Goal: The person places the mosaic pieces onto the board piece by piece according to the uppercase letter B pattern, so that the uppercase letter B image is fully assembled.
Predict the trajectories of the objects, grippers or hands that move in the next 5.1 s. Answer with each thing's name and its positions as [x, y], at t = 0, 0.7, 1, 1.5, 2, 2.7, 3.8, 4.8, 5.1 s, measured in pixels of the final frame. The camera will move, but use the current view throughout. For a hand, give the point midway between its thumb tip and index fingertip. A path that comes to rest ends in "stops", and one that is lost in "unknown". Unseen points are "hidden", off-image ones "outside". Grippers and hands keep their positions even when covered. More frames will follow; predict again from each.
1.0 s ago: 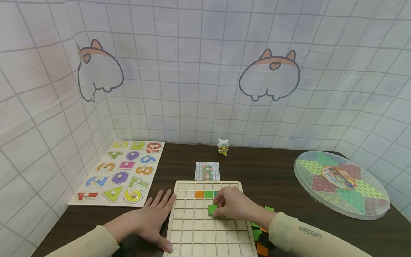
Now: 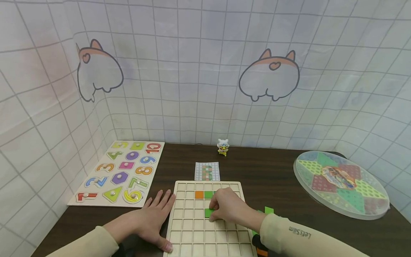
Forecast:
orange square tile: [275, 223] [275, 223] [275, 223] [275, 223] [275, 223] [275, 220] [256, 211] [208, 209] [208, 206]
right hand: [208, 213] [208, 211] [220, 204] [250, 199] [269, 213] [270, 219] [254, 210] [207, 208] [208, 206]

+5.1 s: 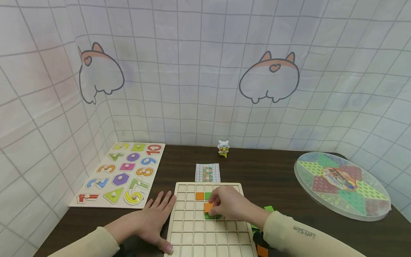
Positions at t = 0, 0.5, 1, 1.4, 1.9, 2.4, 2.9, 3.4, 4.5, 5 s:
orange square tile: [209, 208] [226, 201] [268, 198] [267, 198] [268, 199] [268, 199] [268, 199] [268, 199] hidden [267, 199]
light green square tile: [269, 209] [269, 209] [269, 209] [269, 209] [269, 210] [234, 201] [203, 203] [200, 204] stops
right hand: [208, 207] [227, 200] [266, 197] [265, 199] [267, 208] [233, 200] [203, 202] [201, 204] [220, 189] [259, 188]

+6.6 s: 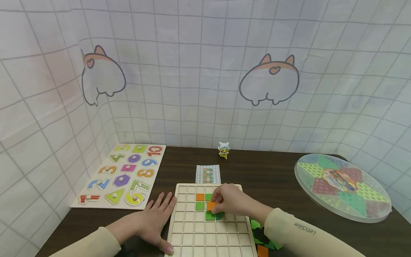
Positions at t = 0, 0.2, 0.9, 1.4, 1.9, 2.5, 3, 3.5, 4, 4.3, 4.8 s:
orange square tile: [211, 206] [204, 212] [200, 216] stops
light green square tile: [255, 224] [255, 224] [255, 224] [255, 224] [255, 224] [255, 224] [255, 224] [256, 220] [257, 219] [250, 209] [219, 219]
right hand: [211, 206] [204, 212] [200, 215] [199, 215] [203, 215] [245, 206] [251, 219] [250, 218] [254, 218] [247, 210] [219, 218]

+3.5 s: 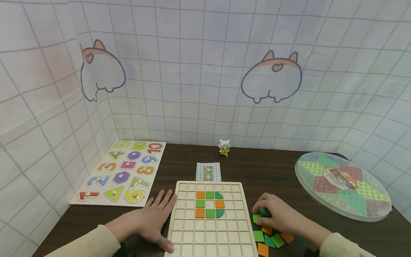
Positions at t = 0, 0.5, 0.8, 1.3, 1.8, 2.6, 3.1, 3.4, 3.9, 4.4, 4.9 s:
light green square tile: [257, 218] [257, 217] [251, 207] [220, 217] [206, 222] [200, 224] stops
right hand: [251, 216] [254, 216] [247, 208] [219, 215] [205, 221] [201, 223] [200, 224] [200, 224] [200, 224] [218, 210] [256, 210]

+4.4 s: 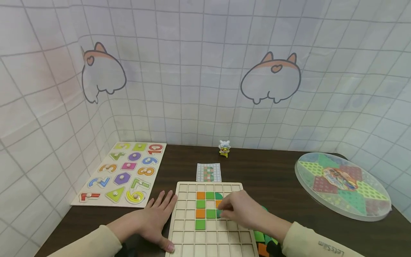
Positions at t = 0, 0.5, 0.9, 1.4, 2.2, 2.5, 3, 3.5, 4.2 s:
orange square tile: [270, 225] [270, 225] [270, 226] [268, 224] [239, 221] [222, 221] [212, 224] stops
right hand: [219, 210] [256, 210] [267, 224] [265, 222] [238, 219] [222, 220] [213, 224] stops

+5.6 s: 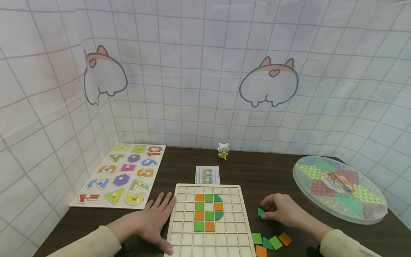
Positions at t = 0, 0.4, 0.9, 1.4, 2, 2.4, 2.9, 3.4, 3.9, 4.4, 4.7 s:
dark green quarter-circle tile: [261, 212] [261, 212] [260, 212] [259, 210] [224, 225] [221, 227] stops
right hand: [258, 209] [258, 211] [257, 211] [254, 210] [222, 225] [218, 226] [218, 226] [218, 225] [220, 222] [250, 217] [274, 226]

